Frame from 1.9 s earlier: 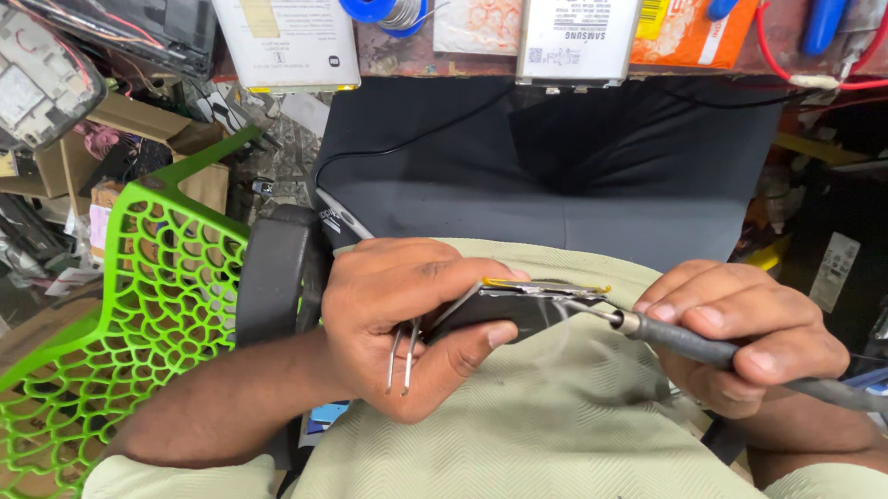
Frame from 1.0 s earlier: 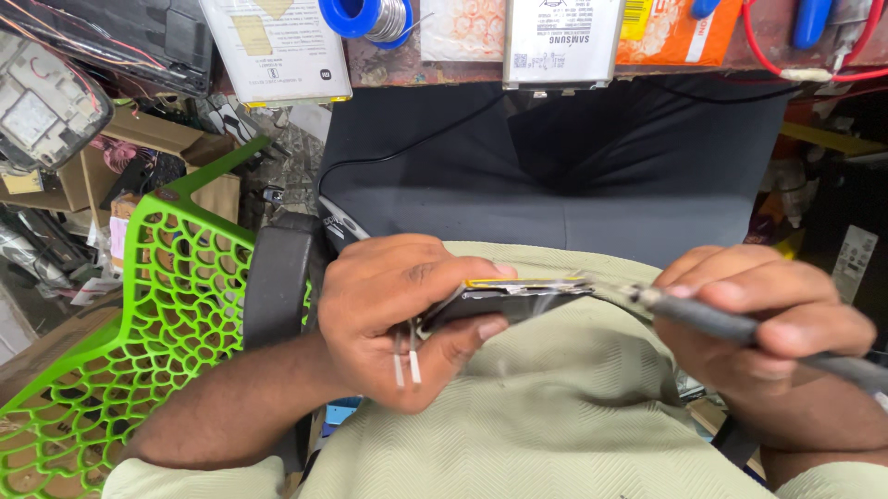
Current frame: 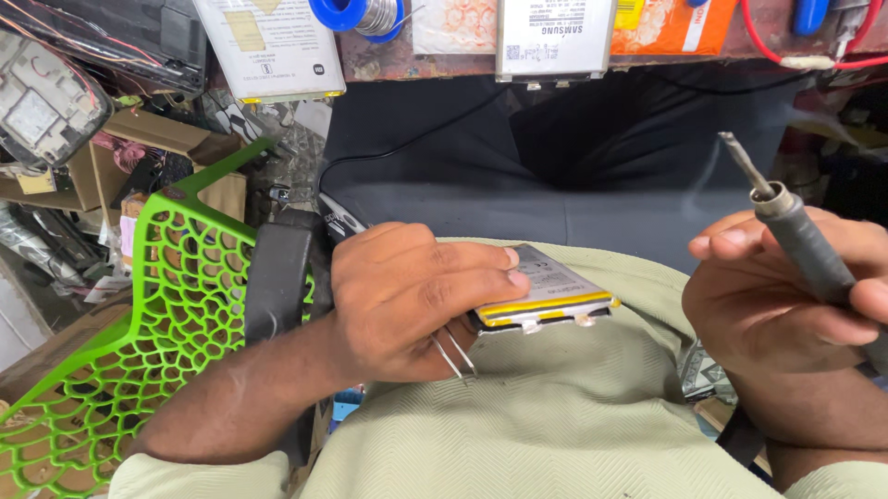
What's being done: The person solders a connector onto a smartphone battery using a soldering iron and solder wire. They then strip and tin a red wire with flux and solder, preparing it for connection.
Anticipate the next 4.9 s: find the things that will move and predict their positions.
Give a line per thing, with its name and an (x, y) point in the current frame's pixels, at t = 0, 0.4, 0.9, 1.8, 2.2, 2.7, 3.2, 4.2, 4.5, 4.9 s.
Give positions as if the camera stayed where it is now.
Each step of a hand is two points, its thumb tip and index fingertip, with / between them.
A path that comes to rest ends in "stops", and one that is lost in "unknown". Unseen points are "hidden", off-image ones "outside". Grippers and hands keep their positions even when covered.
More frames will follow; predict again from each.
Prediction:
white phone battery with yellow edges: (538, 284) (511, 272) (522, 228) (535, 6) (546, 18) outside (491, 6) stops
soldering iron: (808, 247) (797, 231) (874, 171) outside outside outside (852, 163) (756, 190) (802, 203) hidden
metal tweezers: (451, 349) (425, 332) (455, 283) (479, 117) (441, 100) (418, 102) (497, 167) (482, 146) (496, 163) (415, 206)
left hand: (476, 289)/(510, 272) (496, 282)/(495, 233) (508, 243)/(511, 204) (613, 96)/(647, 84) (611, 84)/(597, 99) (572, 82)/(608, 48) (566, 158)/(554, 157) (548, 121)/(548, 121) (568, 160)/(565, 157) (507, 267)/(498, 252)
right hand: (852, 334)/(843, 262) (844, 323)/(813, 234) (871, 301)/(871, 231) outside outside outside (837, 236)/(875, 200) (741, 249)/(764, 216) (857, 300)/(885, 242) unknown

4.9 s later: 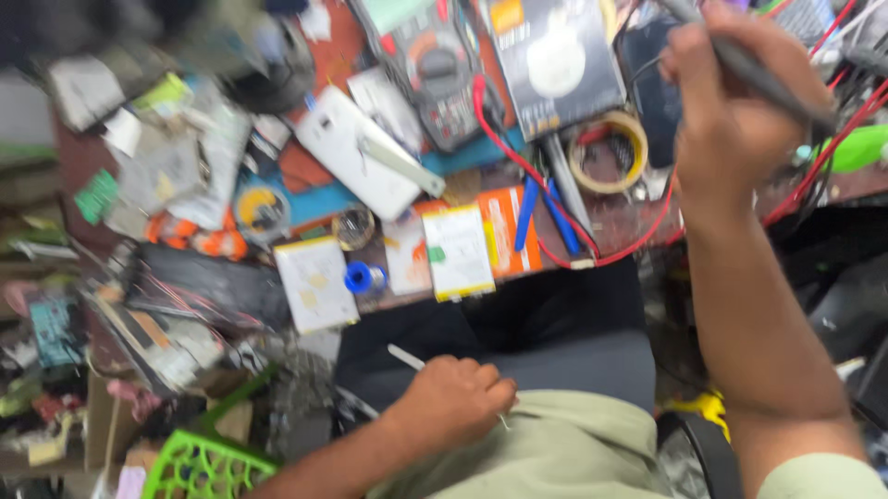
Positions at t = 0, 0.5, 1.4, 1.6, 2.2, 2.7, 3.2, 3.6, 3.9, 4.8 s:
metal tweezers: (437, 377) (375, 335) (538, 331) (542, 335) (555, 346) (574, 380) (552, 346) (629, 208) (636, 207) hidden
red test lead with taped tip: (652, 229) (652, 229) (652, 229) (697, 243) (728, 245) (682, 236) (682, 236) hidden hidden hidden
left hand: (507, 408)/(498, 397) (455, 362)/(433, 347) (544, 340)/(545, 331) (573, 309)/(584, 293) (624, 351)/(622, 332) (583, 391)/(579, 379) (553, 353)/(551, 325) (466, 422)/(470, 410) (444, 439)/(455, 434) (715, 369)/(707, 356)
right hand: (692, 21)/(714, 8) outside (647, 299)/(657, 284) (645, 304)/(652, 292) (699, 271)/(707, 262) (585, 312)/(590, 282) (563, 372)/(550, 355) (638, 219)/(640, 206) (674, 228)/(682, 228) (705, 431)/(685, 411)

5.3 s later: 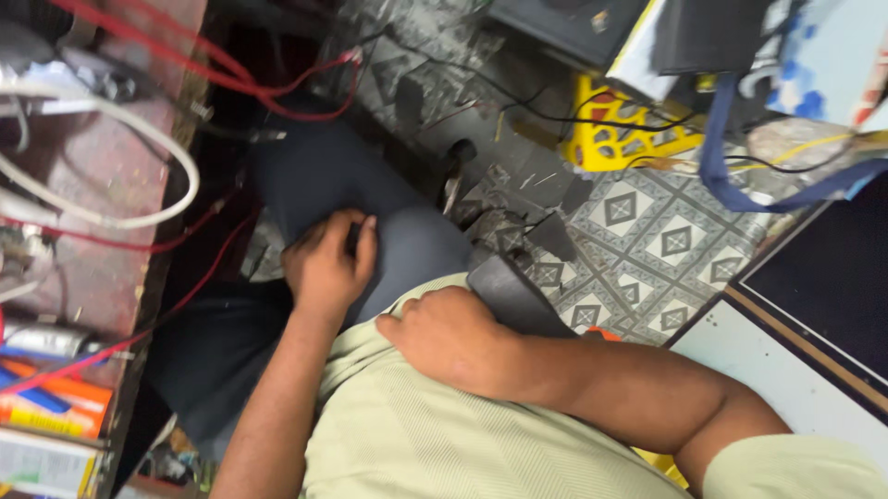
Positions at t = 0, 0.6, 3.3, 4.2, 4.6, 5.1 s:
long red wire: hidden hidden (335, 89) (509, 224) (393, 420) (312, 364)
left hand: (384, 198)/(372, 201) (332, 274)/(326, 275) (206, 207)/(176, 167) (340, 371)/(328, 362) (336, 460)/(322, 448) outside
right hand: (411, 338)/(408, 329) (365, 394)/(368, 367) (390, 52)/outside (619, 247)/(577, 216) (480, 373)/(448, 339) (487, 329)/(473, 277)

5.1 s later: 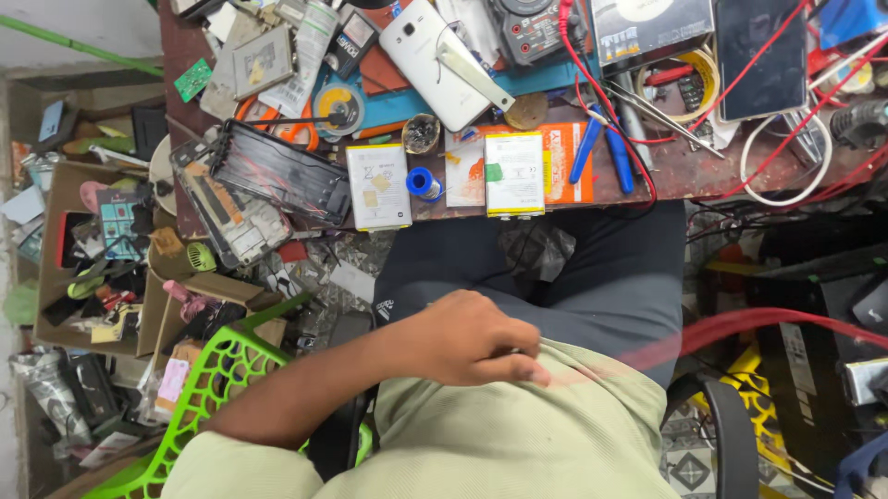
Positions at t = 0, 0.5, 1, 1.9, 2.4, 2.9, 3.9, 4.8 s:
long red wire: (721, 326) (618, 335) (580, 309) (591, 345) (580, 276) (574, 249) (585, 267) (569, 262)
blue-handled wire cutters: (601, 139) (601, 139) (601, 139) (586, 124) (602, 119) (621, 272) (545, 311) (574, 299)
left hand: (536, 379)/(508, 366) (538, 404)/(545, 389) (503, 300)/(527, 289) (515, 362)/(537, 361) (514, 287)/(520, 284) (504, 274)/(527, 274) (516, 292)/(546, 259) (521, 281)/(525, 278)
right hand: (764, 438)/(764, 398) (636, 377)/(667, 301) (611, 328)/(605, 320) (571, 134)/(598, 132) (608, 144)/(612, 116) (661, 274)/(617, 236) (538, 323)/(532, 296) (549, 298)/(557, 276)

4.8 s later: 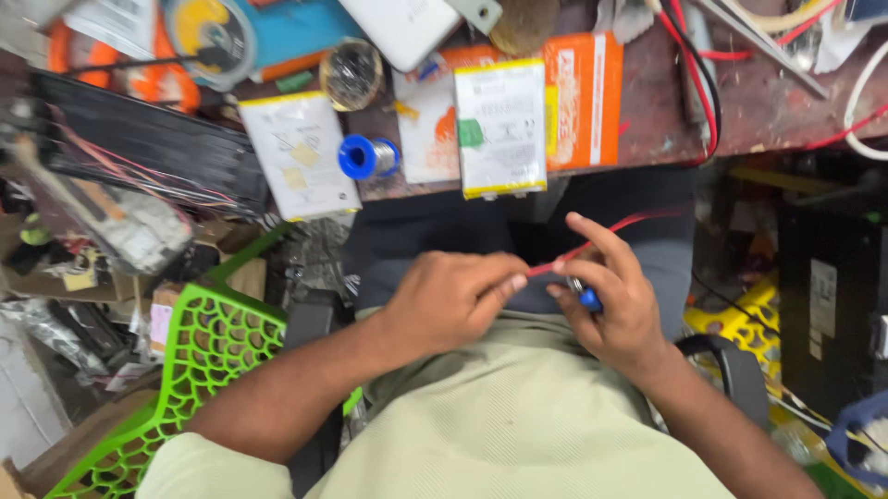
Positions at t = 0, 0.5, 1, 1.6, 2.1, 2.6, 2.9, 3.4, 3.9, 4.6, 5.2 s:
long red wire: (583, 249) (597, 246) (523, 257) (588, 253) (602, 239) (597, 232) (600, 225) (608, 233) (604, 227) stops
blue-handled wire cutters: (586, 295) (577, 291) (639, 281) (690, 264) (680, 257) (656, 287) (601, 269) (601, 270) (595, 264) stops
left hand: (520, 282)/(525, 274) (423, 238)/(398, 154) (394, 275)/(410, 264) (576, 258)/(579, 279) (580, 245)/(590, 263) (561, 242)/(569, 265) (549, 236)/(558, 260) (551, 246)/(567, 260) (551, 245)/(563, 254) (554, 240)/(558, 254) (547, 242)/(561, 242)
right hand: (555, 286)/(566, 263) (551, 287)/(557, 270) (597, 271)/(605, 264) (646, 249)/(656, 241) (639, 247)/(647, 227) (621, 275)/(625, 253) (590, 275)/(576, 254) (585, 274)/(573, 255) (578, 271)/(577, 243) (584, 271)/(577, 237) (586, 267)/(583, 235)

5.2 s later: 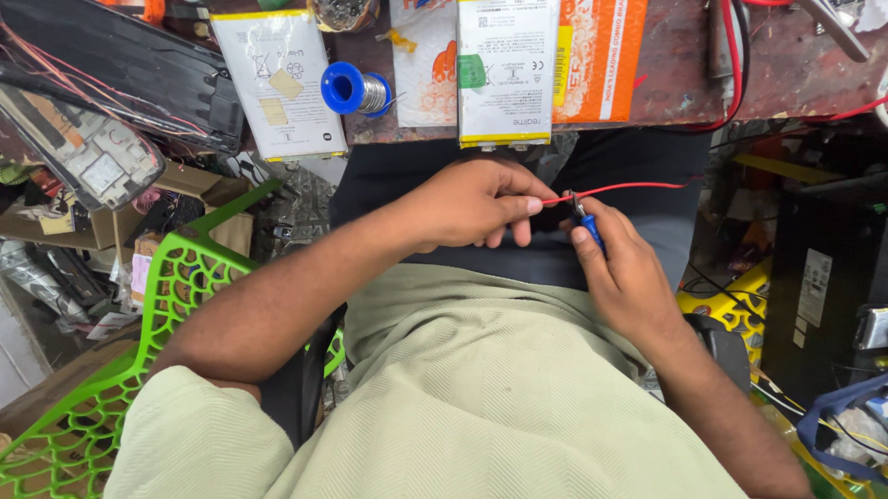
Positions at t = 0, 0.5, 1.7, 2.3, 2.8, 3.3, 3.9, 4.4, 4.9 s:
long red wire: (604, 189) (606, 192) (475, 220) hidden hidden hidden hidden hidden hidden
blue-handled wire cutters: (587, 225) (573, 234) (646, 258) (684, 272) (730, 289) (554, 240) (590, 272) (652, 237) (557, 252)
short red wire piece: hidden hidden (403, 246) (430, 241) (457, 236) (486, 231) (555, 228) (547, 237) (524, 220)
left hand: (539, 205)/(553, 206) (549, 206)/(550, 210) (382, 177)/(389, 163) (484, 297)/(506, 284) (505, 229)/(525, 215) (445, 180)/(450, 165) (538, 247)/(556, 221) (504, 253)/(517, 247) (504, 230)/(511, 203)
right hand: (577, 233)/(577, 201) (561, 240)/(564, 208) (626, 274)/(634, 252) outside (686, 288)/(710, 269) (504, 257)/(531, 231) (574, 243)/(573, 239) (606, 217)/(624, 214) (539, 253)/(536, 216)

